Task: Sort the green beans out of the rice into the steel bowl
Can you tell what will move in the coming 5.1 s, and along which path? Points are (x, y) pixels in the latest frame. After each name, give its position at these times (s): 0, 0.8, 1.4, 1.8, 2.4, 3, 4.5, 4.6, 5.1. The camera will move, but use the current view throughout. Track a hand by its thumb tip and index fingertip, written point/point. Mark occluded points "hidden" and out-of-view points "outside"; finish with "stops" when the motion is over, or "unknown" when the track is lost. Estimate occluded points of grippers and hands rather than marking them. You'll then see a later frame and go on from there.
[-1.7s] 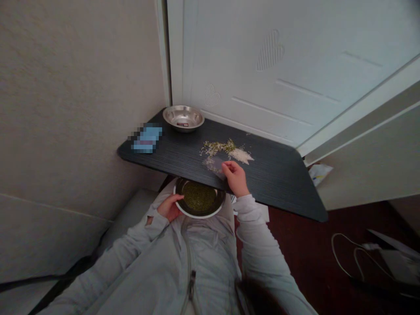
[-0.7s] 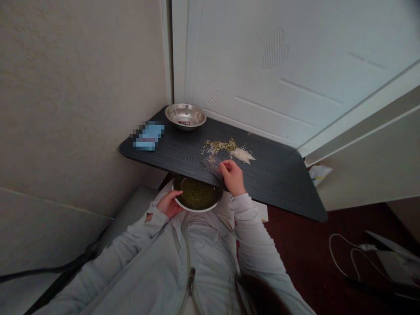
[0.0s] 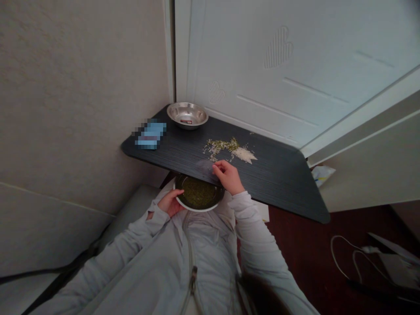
steel bowl of green beans: (199, 192) (200, 191) (199, 192) (200, 193) (202, 196) stops
clear plastic scraper: (206, 168) (204, 168) (215, 166) (221, 168) (233, 168) (232, 170) (224, 178) (224, 178) (218, 172)
right hand: (213, 167)/(213, 169) (211, 167)/(209, 167) (222, 164)/(220, 164) (229, 165)/(227, 167) (242, 166)/(240, 167) (240, 167)/(237, 169) (230, 176)/(230, 178) (230, 176)/(229, 179) (227, 169)/(227, 173)

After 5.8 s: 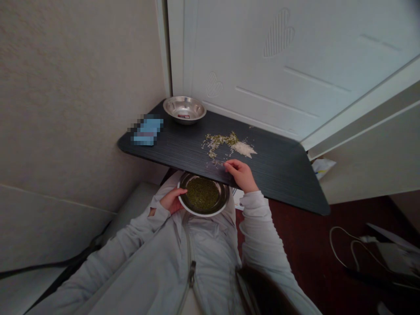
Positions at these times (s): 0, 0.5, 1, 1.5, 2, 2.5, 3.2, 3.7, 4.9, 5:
clear plastic scraper: (217, 167) (228, 160) (223, 163) (221, 165) (219, 169) (222, 169) (224, 168) (225, 170) (222, 170) (221, 171)
right hand: (225, 165)/(224, 168) (237, 158)/(235, 162) (232, 161)/(231, 164) (230, 163)/(228, 166) (228, 165)/(227, 169) (230, 165)/(231, 170) (234, 163)/(234, 167) (234, 166)/(234, 169) (231, 167)/(230, 171) (230, 168)/(229, 172)

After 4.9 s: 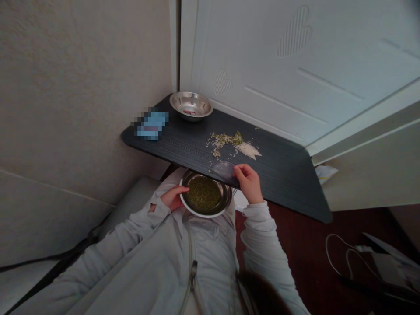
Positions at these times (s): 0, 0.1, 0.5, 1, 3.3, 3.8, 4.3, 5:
steel bowl of green beans: (206, 192) (205, 192) (206, 192) (205, 192) (202, 205) (202, 206) (199, 205) (198, 197)
clear plastic scraper: (225, 170) (224, 170) (223, 171) (220, 172) (221, 203) (219, 206) (218, 203) (235, 173)
left hand: (190, 189)/(196, 184) (190, 189)/(196, 184) (190, 189)/(196, 183) (190, 189)/(196, 182) (164, 143)/(158, 132) (156, 127)/(144, 118) (183, 202)/(190, 193) (181, 200)/(184, 183)
right hand: (235, 168)/(233, 171) (234, 168)/(233, 172) (233, 170)/(231, 174) (229, 170)/(228, 174) (232, 208)/(224, 216) (236, 210)/(226, 217) (232, 207)/(224, 215) (240, 180)/(243, 175)

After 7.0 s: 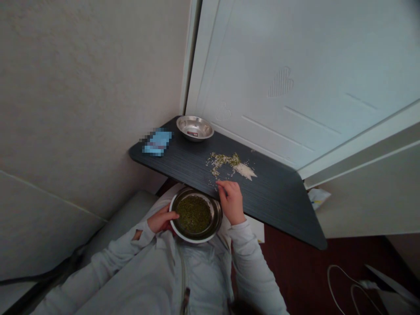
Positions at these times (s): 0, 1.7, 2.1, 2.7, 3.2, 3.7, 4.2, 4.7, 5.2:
clear plastic scraper: (213, 188) (236, 193) (243, 185) (242, 174) (237, 182) (232, 182) (229, 185) stops
right hand: (221, 187)/(214, 184) (242, 194)/(241, 191) (248, 184)/(247, 182) (250, 174)/(247, 172) (245, 181)/(242, 180) (240, 181)/(236, 179) (237, 182)/(233, 181) (239, 185)/(236, 183) (236, 184)/(232, 183)

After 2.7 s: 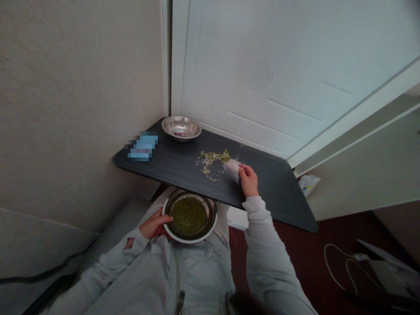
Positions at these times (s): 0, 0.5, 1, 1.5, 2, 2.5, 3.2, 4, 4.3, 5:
clear plastic scraper: (232, 170) (228, 178) (224, 179) (221, 182) (222, 184) (219, 184) (220, 182) (218, 185) stops
right hand: (240, 169)/(237, 167) (236, 177)/(233, 176) (231, 177)/(227, 176) (228, 179)/(225, 178) (230, 181)/(227, 180) (227, 180)/(224, 180) (227, 178)/(224, 178) (227, 181)/(223, 181) stops

